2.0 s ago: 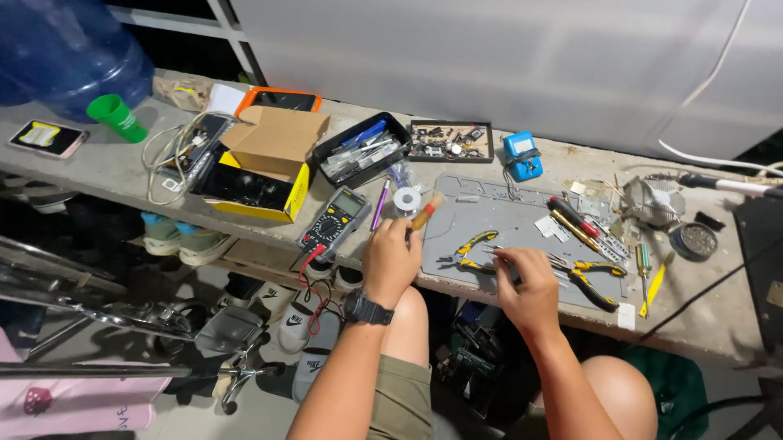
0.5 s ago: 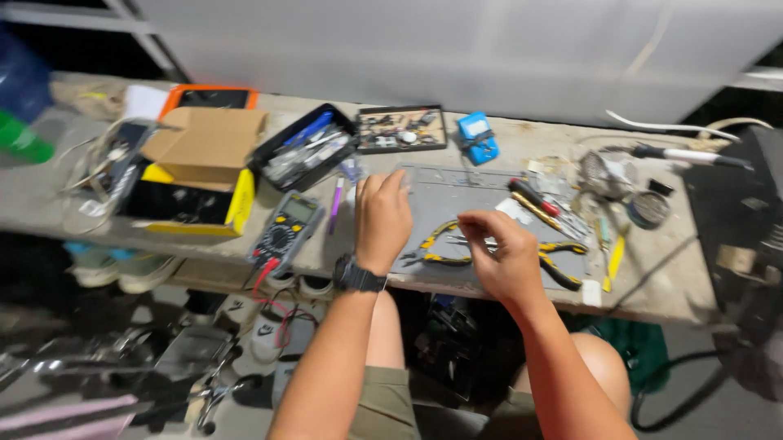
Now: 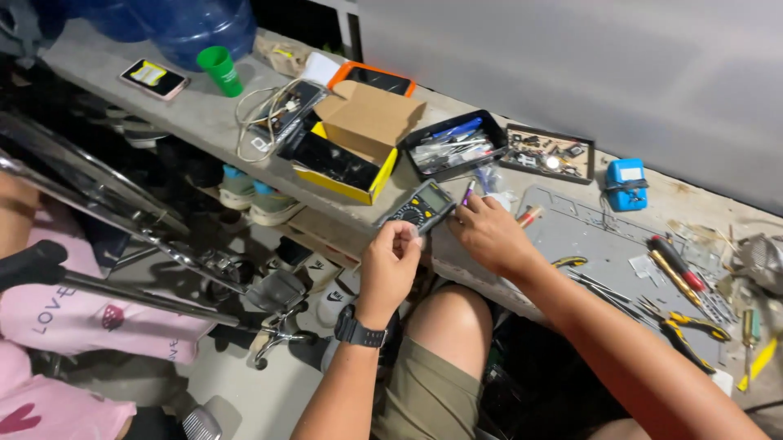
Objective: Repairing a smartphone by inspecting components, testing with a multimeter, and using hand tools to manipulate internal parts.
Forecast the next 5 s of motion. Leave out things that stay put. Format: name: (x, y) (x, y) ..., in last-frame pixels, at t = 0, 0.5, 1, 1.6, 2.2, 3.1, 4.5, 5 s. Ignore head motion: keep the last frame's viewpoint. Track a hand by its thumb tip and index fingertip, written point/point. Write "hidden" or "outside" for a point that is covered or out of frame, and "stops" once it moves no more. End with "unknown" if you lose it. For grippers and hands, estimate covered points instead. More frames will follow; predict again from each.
purple craft knife: (467, 196) (470, 195) (488, 191) (523, 233) (532, 240) (466, 132) (458, 146) (458, 146)
left hand: (417, 240)/(412, 233) (408, 243)/(407, 231) (410, 242)/(414, 232) (463, 255)/(470, 246) (478, 261)/(487, 255) (426, 140)/(434, 151) (572, 278)/(581, 276) (571, 281)/(578, 282)
right hand: (457, 229)/(457, 230) (458, 228)/(460, 232) (500, 192)/(503, 179) (548, 228)/(554, 222) (555, 234)/(561, 230) (580, 279)/(574, 269) (725, 350)/(720, 336) (684, 291)/(687, 282)

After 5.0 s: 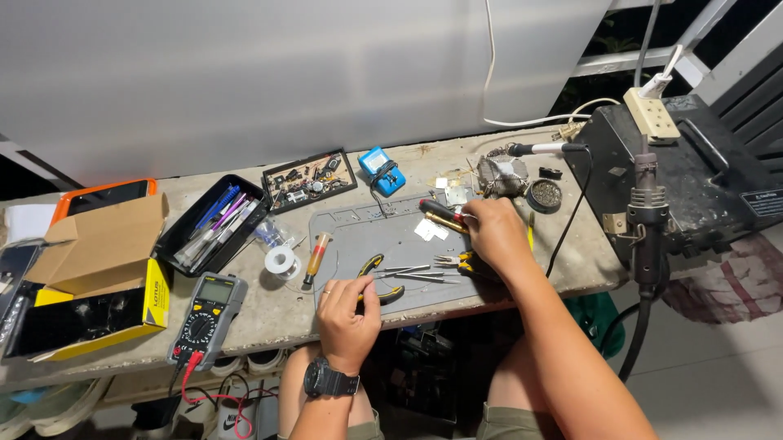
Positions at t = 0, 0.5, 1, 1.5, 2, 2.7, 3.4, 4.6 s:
red and black screwdriver: (444, 211) (434, 206) (315, 290) (270, 283) (269, 286) (276, 296) stops
gold precision screwdriver: (447, 224) (447, 224) (447, 224) (447, 224) (449, 225) (440, 220) (257, 300) (256, 304)
left hand: (368, 282)/(373, 279) (373, 285)/(376, 281) (316, 303)/(304, 276) (278, 301)/(259, 302) (317, 311)/(303, 300) (360, 314)/(357, 302) (267, 317)/(260, 315) (372, 307)/(357, 272)
right hand: (468, 223)/(465, 215) (460, 223)/(449, 211) (329, 278)/(321, 285) (341, 251)/(332, 249) (472, 231)/(462, 224) (456, 238)/(448, 224) (389, 287)/(375, 280) (428, 280)/(418, 278)

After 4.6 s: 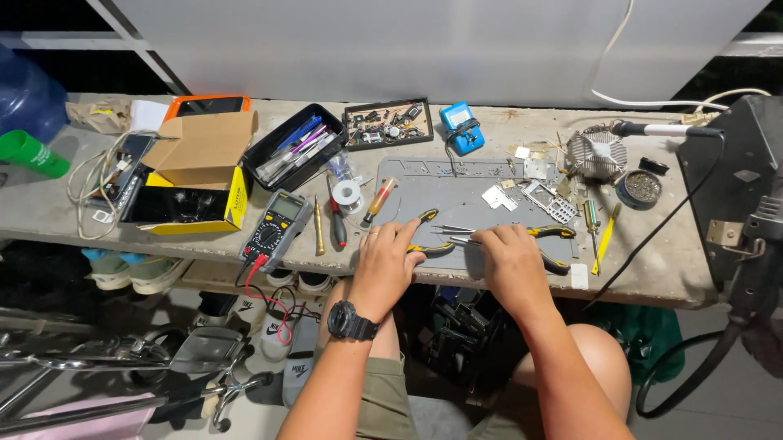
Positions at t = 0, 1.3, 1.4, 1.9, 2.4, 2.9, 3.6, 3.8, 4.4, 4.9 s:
yellow and black side cutters: (420, 237) (368, 217) (377, 226) stops
bunch of metal tweezers: (460, 235) (441, 227) (434, 231) (432, 236) (298, 148) (316, 147) hidden hidden hidden hidden
green-handled screwdriver: (591, 221) (591, 221) (591, 221) (591, 221) hidden hidden (593, 217) (594, 220) (549, 198) (409, 203)
left hand: (422, 258)/(416, 220) (420, 235)/(419, 211) (431, 235)/(429, 212) (421, 239)/(425, 241) (294, 163)/(298, 168) (294, 153)/(295, 148) (429, 248)/(433, 245) (420, 247)/(424, 244) (392, 237)/(389, 228) (391, 224)/(376, 226)
right hand: (485, 245)/(475, 240) (463, 230)/(448, 222) (458, 234)/(441, 226) (448, 235)/(438, 221) (455, 239)/(451, 227) (456, 238)/(451, 230) (597, 248)/(598, 229) (595, 245)/(606, 227) (551, 229)/(558, 200) (408, 222)/(411, 209)

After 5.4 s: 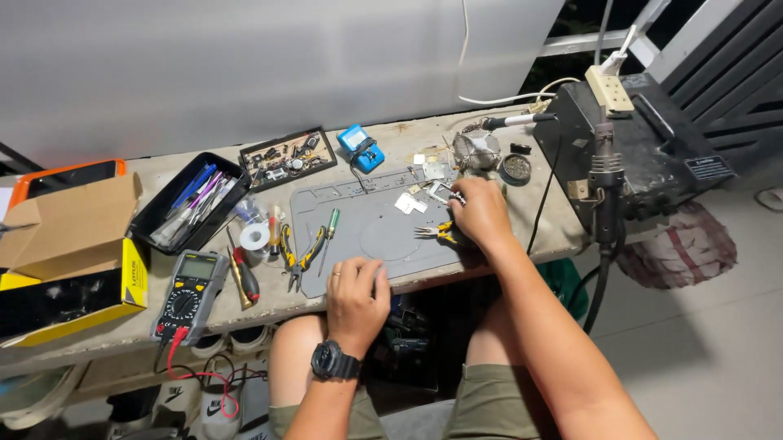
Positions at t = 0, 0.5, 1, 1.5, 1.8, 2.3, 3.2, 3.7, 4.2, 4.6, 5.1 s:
silver phone keypad frame: (445, 193) (440, 184) (440, 159) (425, 155) stops
right hand: (451, 203)/(452, 190) (456, 198)/(456, 190) (454, 165)/(451, 154) (440, 169)/(434, 171) (425, 207)/(429, 198) (420, 210)/(423, 205) (418, 167)/(418, 169) (320, 141)/(316, 141) (433, 251)/(428, 247) (477, 262)/(474, 257) (470, 251)/(468, 244)

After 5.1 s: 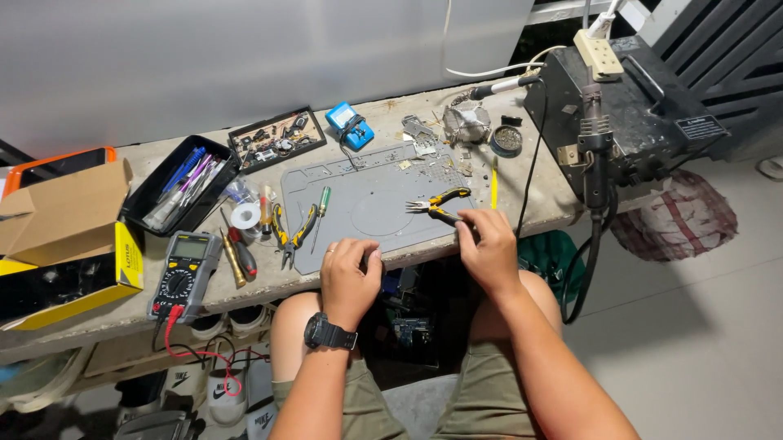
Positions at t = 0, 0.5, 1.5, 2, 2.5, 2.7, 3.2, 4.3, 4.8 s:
yellow and black side cutters: (291, 237) (291, 237) (291, 237) (291, 237) (291, 237) (291, 237) (291, 237) (284, 223) (284, 220)
yellow and black long-nose pliers: (440, 207) (398, 223) (394, 224) (394, 224) (394, 224) (394, 224) (390, 219) (422, 204) (422, 204)
left hand: (377, 252)/(378, 248) (378, 250)/(376, 239) (400, 265)/(404, 261) (414, 271)/(417, 266) (428, 277)/(428, 276) (424, 277)/(398, 291) (371, 254)/(368, 249) (331, 230)/(327, 210) (335, 230)/(309, 220)
right hand: (459, 222)/(457, 214) (403, 239)/(405, 231) (647, 252)/(653, 247) (599, 284)/(594, 274) (597, 306)/(599, 314) (546, 309)/(541, 316) (390, 231)/(382, 224) (369, 247)/(359, 247) (369, 250)/(361, 247)

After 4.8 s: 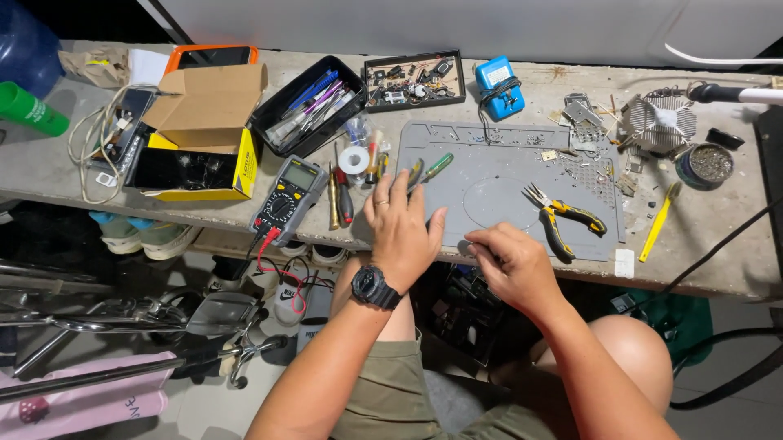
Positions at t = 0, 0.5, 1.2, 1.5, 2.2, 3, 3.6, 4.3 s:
left hand: (444, 210)/(420, 189) (428, 207)/(419, 205) (457, 235)/(457, 229) (457, 234)/(456, 228) (457, 237)/(459, 230) (447, 229)/(447, 229) (433, 223)/(446, 212) (295, 248)/(291, 232)

